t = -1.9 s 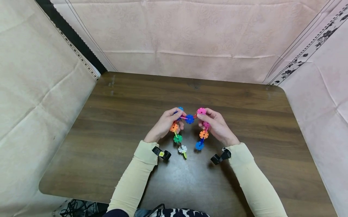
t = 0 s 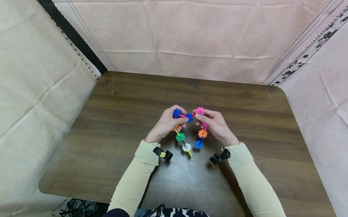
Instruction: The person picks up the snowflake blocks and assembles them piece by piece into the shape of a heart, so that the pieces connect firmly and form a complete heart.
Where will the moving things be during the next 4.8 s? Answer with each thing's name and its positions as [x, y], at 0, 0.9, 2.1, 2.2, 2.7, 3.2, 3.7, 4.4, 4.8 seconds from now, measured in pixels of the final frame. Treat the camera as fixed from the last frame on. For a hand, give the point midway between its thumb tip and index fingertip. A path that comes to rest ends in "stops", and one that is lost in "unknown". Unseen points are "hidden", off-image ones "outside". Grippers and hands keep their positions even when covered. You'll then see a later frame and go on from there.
blue, orange, green and white snowflake block chain: [177, 128] [173, 131] [175, 129] [175, 129] [175, 129] [175, 129] [177, 128] [173, 125] [169, 123]

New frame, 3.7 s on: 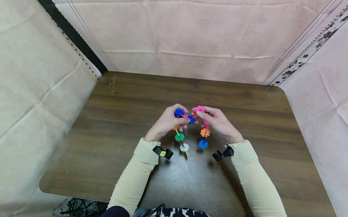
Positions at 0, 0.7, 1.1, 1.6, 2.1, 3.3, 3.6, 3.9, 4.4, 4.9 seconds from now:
blue, orange, green and white snowflake block chain: [177, 128] [172, 125] [169, 123] [159, 121] [158, 120] [162, 128] [161, 133] [159, 140] [160, 147] [162, 155]
pink, orange and blue snowflake block chain: [207, 122] [203, 122] [199, 122] [189, 116] [185, 112] [181, 101] [179, 106] [175, 112] [173, 120] [186, 124]
green snowflake block: hidden hidden [183, 114] [183, 114] hidden [205, 116] [204, 118] [200, 120] stops
left hand: [187, 117] [183, 116] [180, 114] [169, 110] [165, 108] [166, 111] [165, 115] [162, 121] [177, 118] [192, 127]
right hand: [194, 112] [194, 112] [193, 111] [186, 112] [187, 114] [201, 118] [200, 120] [198, 122] stops

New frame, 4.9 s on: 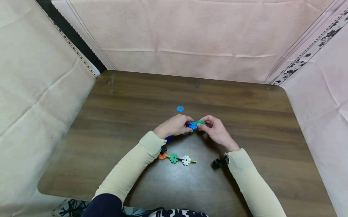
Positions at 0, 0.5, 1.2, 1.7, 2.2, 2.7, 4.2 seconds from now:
blue, orange, green and white snowflake block chain: [162, 156] [162, 157] [163, 159] [163, 161] [161, 163] [161, 161] [156, 161]
pink, orange and blue snowflake block chain: [186, 124] [184, 123] [184, 122] [183, 122] [183, 125] [176, 122] [176, 126]
green snowflake block: [200, 122] [199, 124] [196, 122] [194, 122] [194, 124] [187, 122] [183, 125]
light blue snowflake block: [181, 108] [181, 108] [181, 108] [181, 108] [181, 108] [181, 108] [191, 126]
left hand: [193, 127] [191, 127] [188, 128] [188, 128] [188, 131] [182, 125] [180, 129]
right hand: [197, 124] [196, 126] [193, 124] [192, 124] [193, 126] [189, 116] [190, 124]

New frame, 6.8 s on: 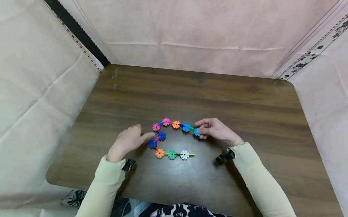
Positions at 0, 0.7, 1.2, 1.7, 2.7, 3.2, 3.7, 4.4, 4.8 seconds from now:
blue, orange, green and white snowflake block chain: [160, 153] [156, 139] [160, 120] [161, 113] [166, 95] [165, 93] [168, 92] stops
pink, orange and blue snowflake block chain: [166, 122] [175, 119] [188, 104] [191, 102] [199, 96] [201, 92] [204, 91] [204, 89] [205, 88]
green snowflake block: [192, 130] [195, 136] [194, 135] [192, 133] [187, 126] [190, 124] [192, 122] stops
light blue snowflake block: [197, 132] [200, 142] [195, 142] [192, 139] [183, 132] [185, 129] [187, 128] stops
right hand: [196, 128] [195, 132] [193, 132] [191, 130] [186, 127] [188, 124] [190, 123] [191, 122] [192, 121]

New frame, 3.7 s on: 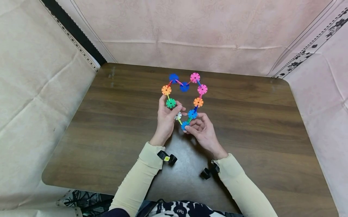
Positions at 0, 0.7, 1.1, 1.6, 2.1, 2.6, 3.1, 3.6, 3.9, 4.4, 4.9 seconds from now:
blue, orange, green and white snowflake block chain: [166, 90] [166, 90] [166, 88] [166, 90] [169, 87] [162, 85] [160, 84] [164, 85] [166, 85] [165, 86] [160, 89]
pink, orange and blue snowflake block chain: [202, 89] [202, 87] [202, 86] [203, 87] [206, 87] [200, 81] [200, 81] [203, 85] [205, 88] [204, 93] [200, 93]
light blue snowflake block: [185, 126] [186, 124] [186, 124] [187, 125] [187, 124] [185, 120] [183, 120] [183, 123] [183, 124] [178, 128] [179, 129]
left hand: [173, 98] [174, 98] [173, 98] [174, 99] [176, 97] [170, 96] [171, 98] [174, 101] [174, 100] [170, 101] [168, 104]

